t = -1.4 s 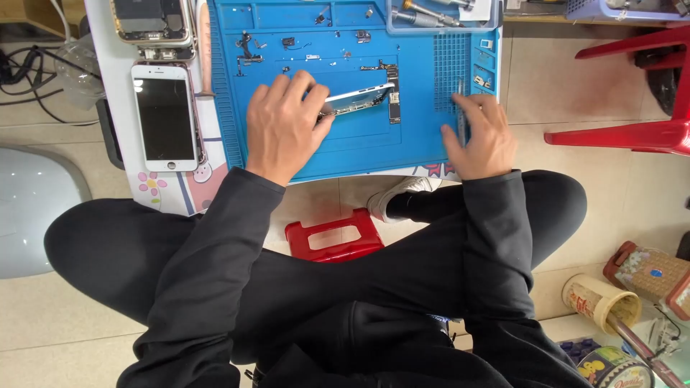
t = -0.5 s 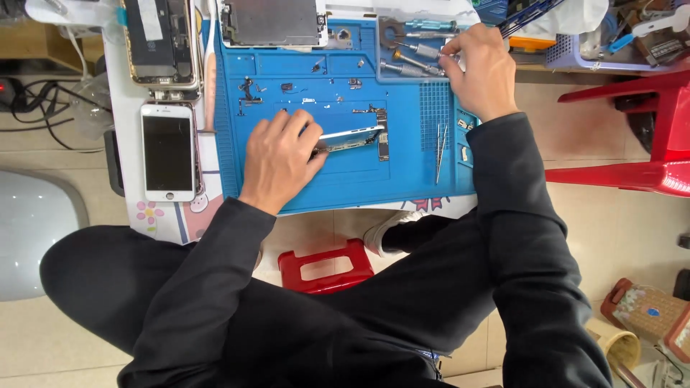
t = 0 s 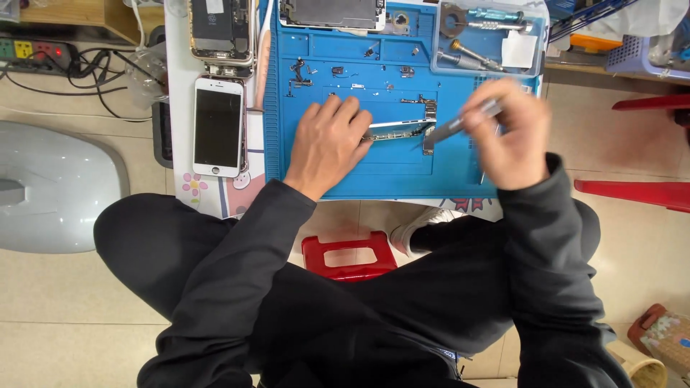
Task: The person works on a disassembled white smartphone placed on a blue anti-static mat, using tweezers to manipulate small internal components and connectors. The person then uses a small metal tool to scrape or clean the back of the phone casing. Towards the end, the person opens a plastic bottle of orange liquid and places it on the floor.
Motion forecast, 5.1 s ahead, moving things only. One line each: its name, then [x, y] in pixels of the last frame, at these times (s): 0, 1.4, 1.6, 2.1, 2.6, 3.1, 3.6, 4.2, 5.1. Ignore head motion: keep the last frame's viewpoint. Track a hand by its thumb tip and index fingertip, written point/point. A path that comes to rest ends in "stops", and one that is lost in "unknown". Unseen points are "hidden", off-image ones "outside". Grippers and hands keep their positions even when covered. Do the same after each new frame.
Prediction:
silver phone back casing: [394, 130] [381, 130] [381, 130] [381, 129] [375, 131] [370, 130] stops
grey precision screwdriver: [461, 124] [397, 128] [396, 128] [395, 129] [392, 131] [369, 125] [367, 124] stops
left hand: [365, 133]/[359, 130] [361, 133]/[356, 129] [361, 134]/[355, 129] [364, 134]/[356, 128] [362, 132]/[357, 128] [368, 137]/[352, 120] stops
right hand: [464, 107]/[465, 108] [390, 124]/[398, 126] [389, 124]/[396, 127] [388, 126]/[396, 127] [380, 127]/[388, 130] [371, 113]/[371, 117] [376, 112]/[372, 112] [369, 111]/[374, 111] [367, 106]/[370, 102]

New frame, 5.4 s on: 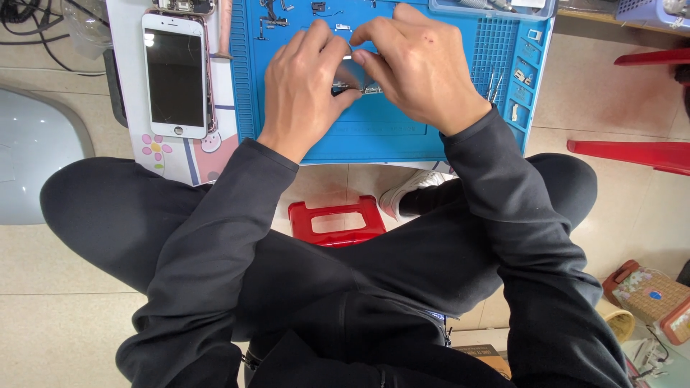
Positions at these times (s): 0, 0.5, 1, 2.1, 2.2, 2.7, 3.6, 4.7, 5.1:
silver phone back casing: [361, 75] [360, 76] [358, 74] [384, 78] stops
grey precision screwdriver: [355, 67] [355, 64] [356, 61] [477, 95] [413, 105] [367, 115] [499, 84] outside outside
left hand: [350, 87]/[335, 64] [348, 86]/[338, 65] [353, 86]/[338, 63] [349, 100]/[346, 71] stops
right hand: [356, 48]/[361, 41] [362, 48]/[355, 42] [365, 49]/[358, 37] [463, 94]/[446, 103] [405, 107]/[396, 99] [370, 107]/[365, 94] [520, 64]/[482, 80] outside [523, 38]/[523, 42]

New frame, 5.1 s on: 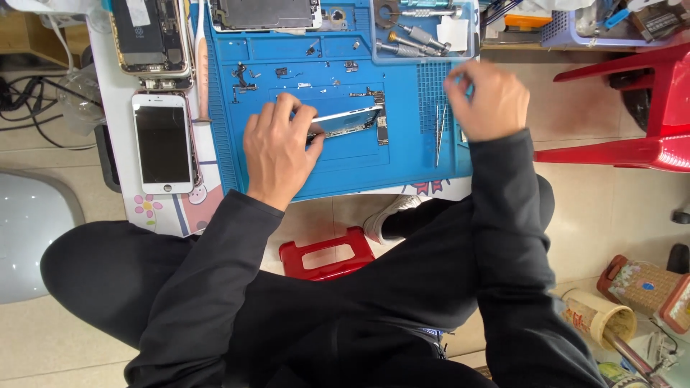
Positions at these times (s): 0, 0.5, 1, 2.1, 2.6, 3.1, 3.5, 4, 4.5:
silver phone back casing: [343, 122] [342, 123] [342, 124] [341, 126] [341, 128] [327, 132] stops
metal tweezers: [440, 134] [448, 128] [453, 117] [454, 109] [345, 60] [264, 28] [254, 31] [257, 30] [373, 108]
left hand: [318, 129]/[310, 121] [317, 135]/[312, 122] [318, 137]/[311, 123] [319, 138]/[312, 125] [313, 131]/[312, 129] [296, 123]/[303, 137] [319, 133]/[311, 128] [337, 134]/[319, 123] [326, 123]/[326, 113]
right hand: [452, 78]/[453, 81] [447, 132]/[439, 128] [431, 120]/[429, 115] [429, 117]/[429, 115] [327, 63]/[334, 60] [259, 39]/[269, 40] [254, 42]/[261, 41] [254, 37]/[262, 42] [365, 104]/[369, 106]

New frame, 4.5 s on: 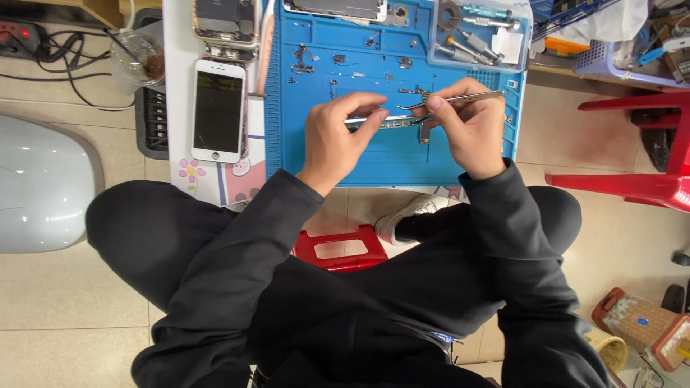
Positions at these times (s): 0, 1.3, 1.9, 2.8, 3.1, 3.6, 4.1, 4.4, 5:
metal tweezers: [453, 99] [441, 146] [435, 147] [406, 143] [403, 141] [405, 141] [407, 143] [496, 152] [484, 128]
left hand: [385, 112]/[387, 102] [388, 114]/[390, 112] [389, 113]/[391, 110] [385, 98]/[389, 113] [384, 99]/[387, 113] [384, 98]/[387, 113] [384, 100]/[386, 112] [386, 99]/[387, 109] [392, 123]/[376, 107]
right hand: [427, 98]/[429, 101] [413, 133]/[412, 133] [410, 132]/[405, 133] [388, 133]/[386, 134] [385, 133]/[384, 134] [386, 133]/[386, 135] [388, 135]/[387, 137] [481, 138]/[481, 135] [482, 147]/[476, 133]

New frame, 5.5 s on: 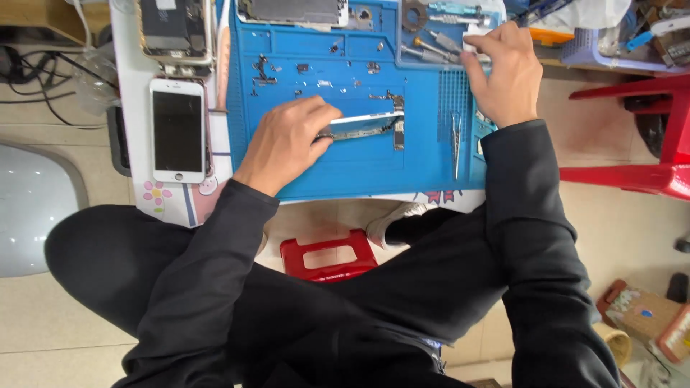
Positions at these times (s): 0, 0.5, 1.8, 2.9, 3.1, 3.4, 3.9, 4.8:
silver phone back casing: [358, 125] [358, 128] [347, 130] [345, 128] [345, 128] [344, 128] [338, 129] [329, 128]
grey precision screwdriver: [447, 42] [484, 40] [359, 131] [356, 130] [355, 129] [355, 129] [349, 132] [324, 113]
left hand: [327, 133]/[337, 116] [325, 137]/[340, 122] [328, 138]/[320, 127] [329, 137]/[323, 123] [329, 137]/[323, 122] [329, 136]/[323, 122] [325, 131]/[321, 126] [321, 139]/[335, 76]
right hand: [465, 50]/[468, 39] [494, 34]/[497, 34] [355, 129]/[365, 129] [352, 127]/[360, 126] [352, 127]/[358, 126] [352, 126]/[358, 127] [342, 126]/[351, 131] [338, 112]/[326, 106]

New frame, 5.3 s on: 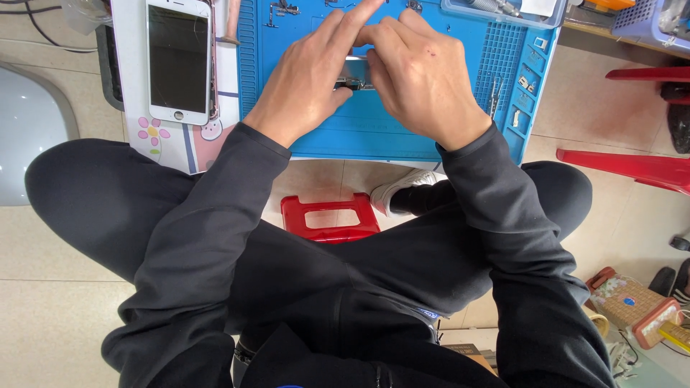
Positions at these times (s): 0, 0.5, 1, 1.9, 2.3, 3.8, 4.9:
silver phone back casing: [359, 73] [356, 73] [358, 73] [360, 74] [358, 74] [393, 74] [379, 58]
left hand: [350, 89]/[377, 1] [347, 84]/[378, 2] [350, 88]/[378, 3] [349, 86]/[380, 8] [350, 86]/[379, 10] [357, 81]/[376, 54] [370, 103]/[359, 73]
right hand: [385, 49]/[364, 43] [362, 52]/[360, 51] [377, 54]/[364, 44] [374, 48]/[369, 52] [370, 52]/[371, 53] outside [473, 87]/[478, 68]

